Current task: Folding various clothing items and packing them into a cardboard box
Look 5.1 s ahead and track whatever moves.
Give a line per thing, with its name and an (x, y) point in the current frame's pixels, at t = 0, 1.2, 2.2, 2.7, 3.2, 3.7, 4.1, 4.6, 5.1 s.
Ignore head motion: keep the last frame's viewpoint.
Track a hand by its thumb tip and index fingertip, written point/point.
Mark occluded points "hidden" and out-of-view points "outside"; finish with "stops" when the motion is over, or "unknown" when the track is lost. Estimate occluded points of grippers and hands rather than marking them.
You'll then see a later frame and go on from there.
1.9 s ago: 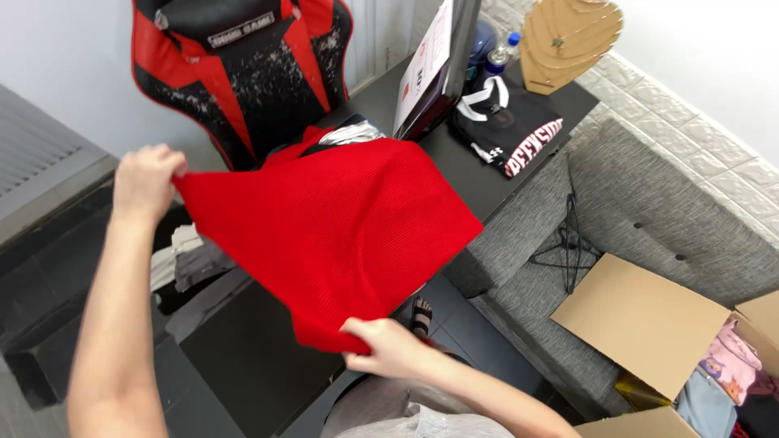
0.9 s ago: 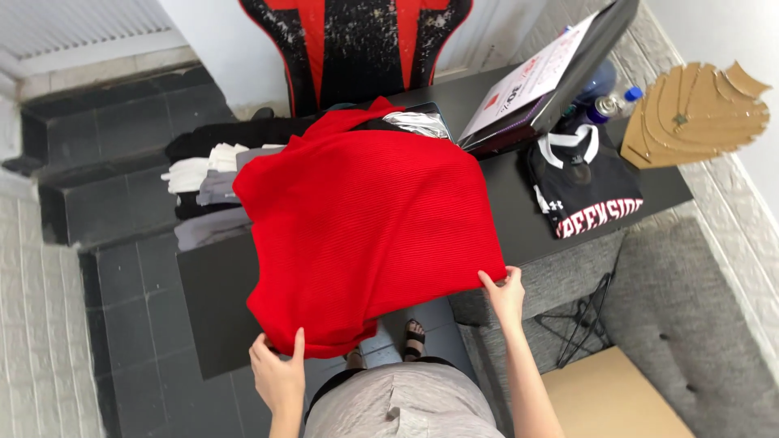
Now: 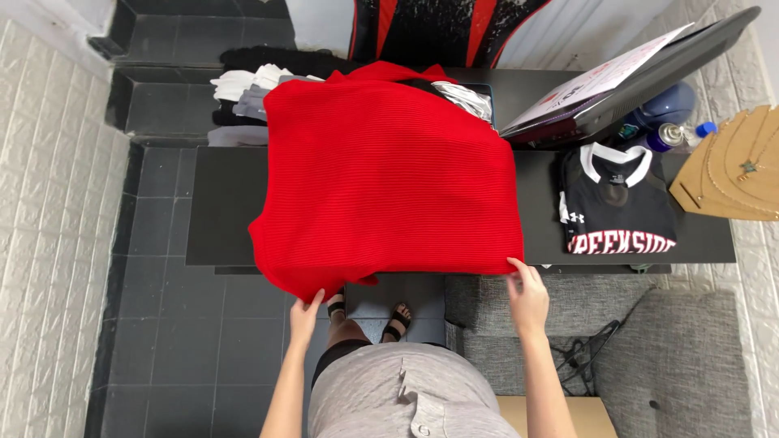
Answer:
red ribbed sweater: (387, 183) (391, 160) (376, 157) (398, 156) (388, 149) (390, 150) (388, 175) (386, 166) (373, 165)
left hand: (326, 287)/(314, 285) (288, 163)/(283, 164) (303, 212)/(319, 214) (300, 170)/(320, 167) (318, 219)/(282, 200) (288, 201)/(306, 188) (296, 254)/(297, 220) (309, 107)/(285, 90) (315, 92)/(305, 88)
right hand: (505, 277)/(506, 259) (512, 188)/(514, 181) (369, 297)/(368, 282) (518, 198)/(526, 187) (503, 195)/(512, 173) (489, 212)/(483, 188) (479, 259)/(480, 228) (453, 144)/(455, 131) (419, 122)/(425, 105)

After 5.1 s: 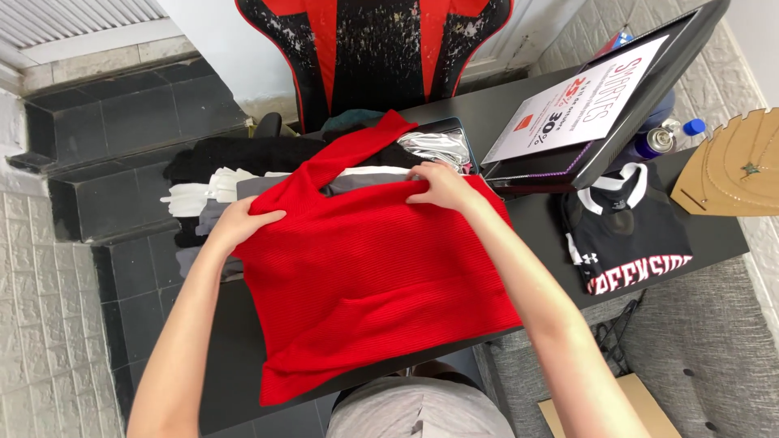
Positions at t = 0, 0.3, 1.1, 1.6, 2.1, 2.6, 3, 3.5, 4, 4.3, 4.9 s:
red ribbed sweater: (375, 270) (380, 276) (392, 305) (389, 314) (398, 310) (396, 301) (403, 301) (409, 301) (393, 300) (409, 298) (383, 302)
left hand: (292, 220)/(277, 209) (276, 236)/(271, 212) (304, 251)/(304, 260) (344, 342)/(318, 348) (313, 333)/(307, 321) (325, 276)/(320, 266) (339, 280)/(340, 255) (379, 331)/(380, 298) (407, 344)/(402, 305) (426, 334)/(422, 297) (427, 270)/(416, 254)
right hand: (407, 201)/(407, 180) (456, 213)/(450, 197) (444, 277)/(441, 262) (352, 222)/(338, 231) (503, 270)/(500, 241) (511, 250)/(514, 240) (516, 253)/(534, 232) (500, 272)/(521, 248) (495, 266)/(520, 261) (514, 252)/(526, 245) (442, 304)/(450, 277)

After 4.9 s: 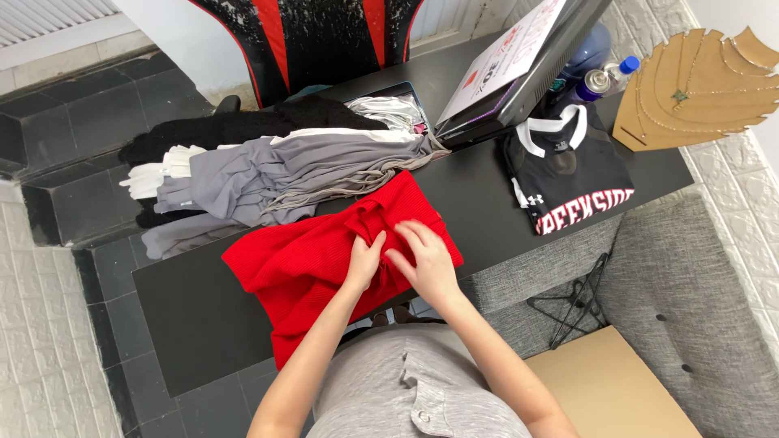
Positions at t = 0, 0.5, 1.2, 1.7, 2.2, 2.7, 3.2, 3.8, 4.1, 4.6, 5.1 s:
red ribbed sweater: (341, 262) (348, 259) (343, 261) (354, 261) (386, 238) (388, 229) (434, 237) (434, 234) (439, 262) (535, 226) (569, 166)
left hand: (385, 229)/(375, 216) (274, 275)/(258, 268) (293, 327)/(273, 342) (297, 350)/(292, 368) (422, 307)/(410, 286) (408, 245)/(428, 242) (396, 242)/(384, 207) (409, 229)/(387, 214) (445, 267)/(423, 244) (529, 249)/(497, 205) (585, 178)/(529, 168)
right hand: (389, 252)/(395, 225) (374, 263)/(374, 225) (328, 268)/(316, 250) (258, 289)/(243, 276) (397, 196)/(385, 175) (423, 271)/(432, 252) (493, 236)/(508, 218) (473, 256)/(490, 255) (447, 272)/(463, 258) (561, 247)/(594, 218) (596, 163)/(611, 140)

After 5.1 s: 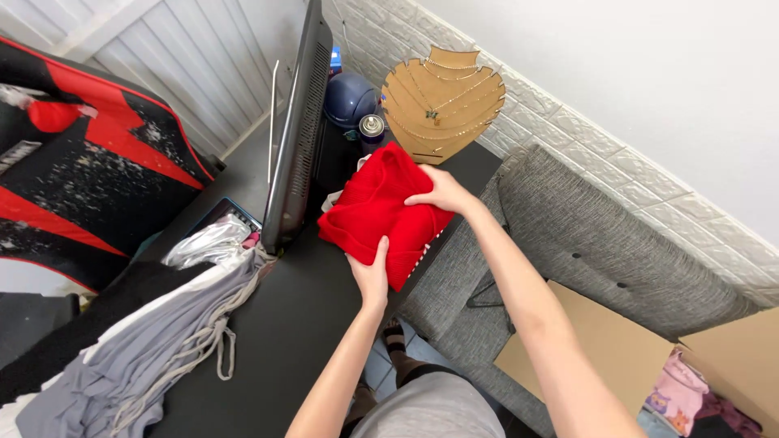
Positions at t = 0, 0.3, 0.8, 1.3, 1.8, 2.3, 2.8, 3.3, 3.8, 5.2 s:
red ribbed sweater: (386, 213) (383, 213) (404, 202) stops
grey long-sleeved top with beige trim: (140, 359) (140, 359) (140, 359) (140, 359) (140, 359) (134, 372) outside outside outside outside
left hand: (391, 231)/(351, 237) (357, 250)/(320, 250) (402, 225)/(383, 199) (379, 296)/(368, 275) outside outside outside outside outside outside
right hand: (402, 203)/(407, 173) (397, 198)/(403, 151) (395, 232)/(384, 201) (395, 231)/(388, 202) (288, 312)/(277, 303) (189, 305)/(183, 304) outside outside outside outside

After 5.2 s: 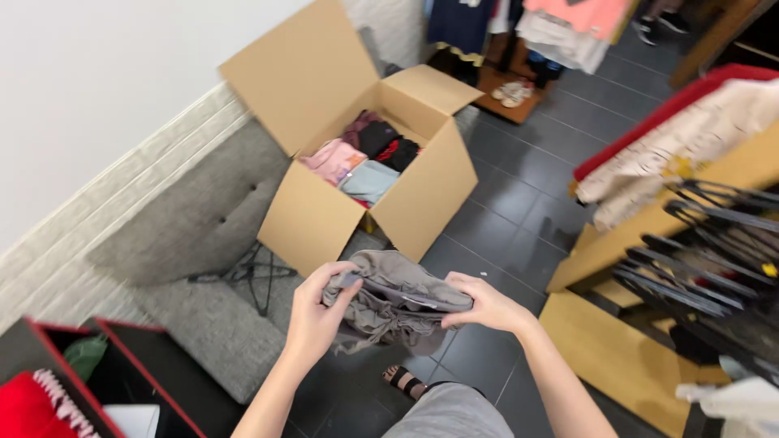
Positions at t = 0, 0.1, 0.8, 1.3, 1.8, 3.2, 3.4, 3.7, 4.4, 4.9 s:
grey long-sleeved top with beige trim: (392, 304) (407, 309) (425, 347) (420, 336) (371, 356) outside outside outside outside outside
left hand: (358, 282)/(358, 273) (369, 292)/(367, 274) (345, 321)/(356, 317) (298, 336)/(310, 317) (275, 400)/(273, 380) unknown
right hand: (440, 325)/(441, 304) (466, 305)/(467, 295) (516, 387)/(534, 365) (536, 326)/(541, 309) (479, 330)/(484, 323) outside outside outside outside outside

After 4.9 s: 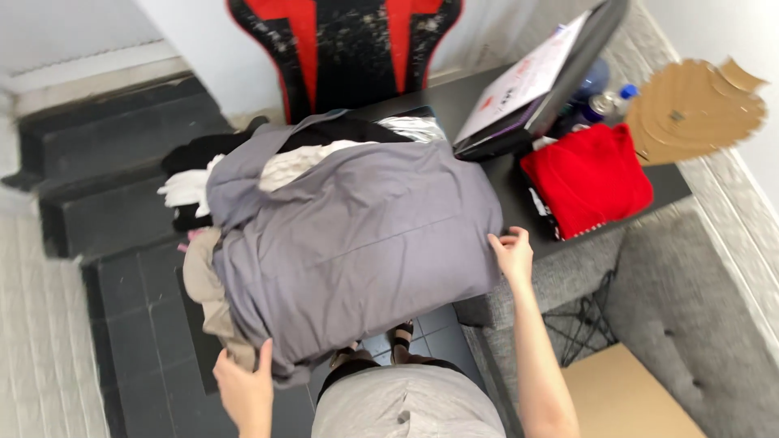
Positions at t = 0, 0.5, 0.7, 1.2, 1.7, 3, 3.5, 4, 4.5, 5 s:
grey long-sleeved top with beige trim: (353, 249) (359, 251) (360, 256) (371, 249) (371, 249) (375, 244) (375, 244) (380, 265) (382, 244) (377, 241)
left hand: (269, 342)/(226, 353) (246, 365)/(232, 361) (228, 372)/(214, 375) (249, 338)/(224, 325) (250, 253)/(219, 246) (309, 394)/(302, 392) (307, 437)/(303, 427) outside (215, 348)/(213, 339) (244, 315)/(251, 308)
right hand: (491, 237)/(509, 231) (484, 230)/(490, 223) (498, 251)/(507, 240) (499, 235)/(508, 213) (452, 182)/(457, 161) (522, 294)/(526, 295) (543, 306)/(541, 303) (579, 289)/(569, 281) (551, 220)/(540, 213) (432, 271)/(429, 259)

